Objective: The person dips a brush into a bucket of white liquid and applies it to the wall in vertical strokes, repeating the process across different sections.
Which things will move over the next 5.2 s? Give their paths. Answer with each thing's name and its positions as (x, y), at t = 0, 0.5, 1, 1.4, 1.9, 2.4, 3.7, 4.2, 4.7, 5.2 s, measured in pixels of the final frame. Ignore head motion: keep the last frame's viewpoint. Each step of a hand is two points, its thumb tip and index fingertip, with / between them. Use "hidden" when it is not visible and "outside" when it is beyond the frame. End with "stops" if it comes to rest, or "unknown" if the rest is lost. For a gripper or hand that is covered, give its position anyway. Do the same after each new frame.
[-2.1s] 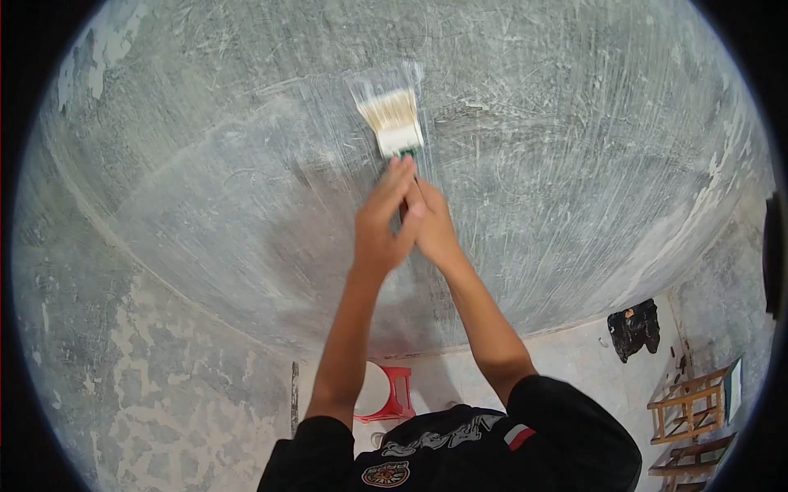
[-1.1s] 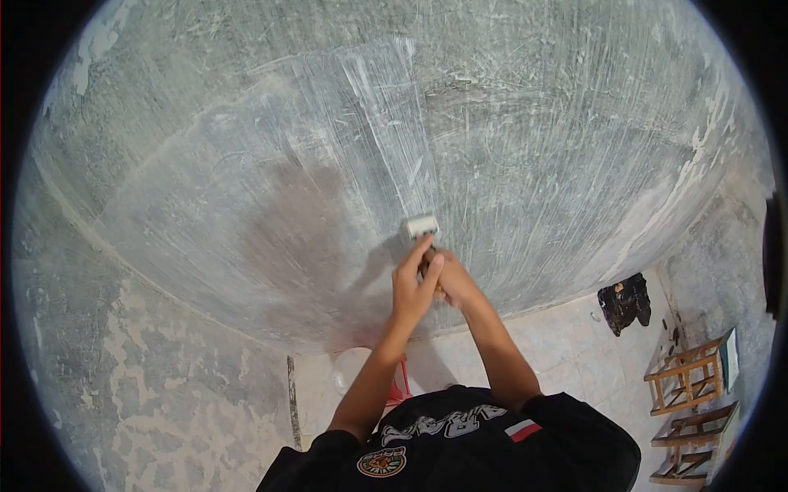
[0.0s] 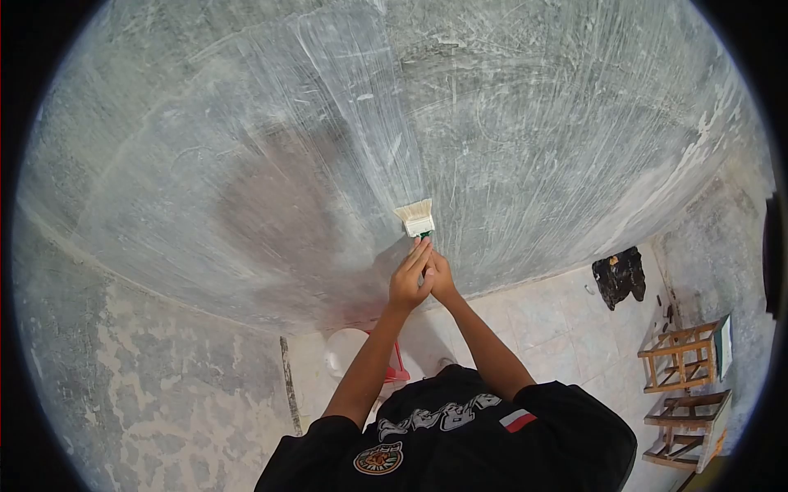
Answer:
paintbrush with green handle: (420, 226) (430, 267) (406, 214) (351, 29) (413, 198) (429, 256) (396, 138) (433, 252) (437, 285) (426, 267)
left hand: (431, 268)/(430, 245) (435, 288)/(435, 277) (421, 250)/(417, 226) (386, 109)/(386, 56) (428, 248)/(426, 221) (439, 287)/(439, 268) (426, 205)/(421, 165) (447, 283)/(445, 262) (443, 305)/(444, 294) (413, 274)/(431, 278)
right hand: (424, 251)/(416, 258) (430, 282)/(423, 292) (412, 237)/(407, 257) (371, 80)/(369, 120) (417, 229)/(408, 238) (432, 278)/(425, 280) (407, 180)/(401, 197) (439, 273)/(430, 277) (439, 300)/(436, 309) (423, 283)/(420, 290)

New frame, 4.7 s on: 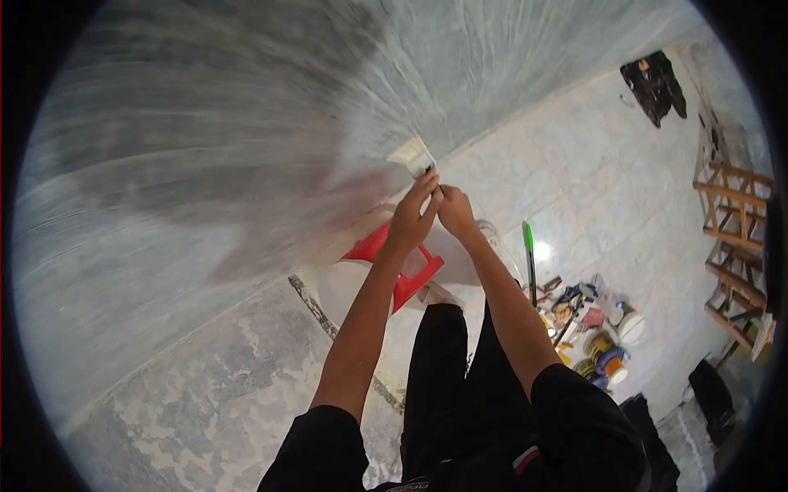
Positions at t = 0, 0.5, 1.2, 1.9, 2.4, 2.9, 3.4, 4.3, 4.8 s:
paintbrush with green handle: (420, 162) (359, 175) (407, 158) (395, 161) (388, 163) (434, 171) (425, 166) (442, 172) (437, 167)
left hand: (442, 197)/(437, 176) (337, 204)/(383, 194) (412, 166)/(431, 170) (384, 174)/(402, 184) (394, 171)/(410, 177) (437, 174)/(447, 181) (414, 171)/(426, 179) (443, 174)/(448, 180) (430, 173)/(440, 178)
right hand: (433, 186)/(435, 197) (369, 214)/(374, 221) (426, 176)/(417, 175) (400, 201)/(400, 199) (408, 186)/(401, 177) (442, 183)/(441, 191) (425, 184)/(418, 194) (445, 182)/(442, 189) (438, 187)/(435, 194)

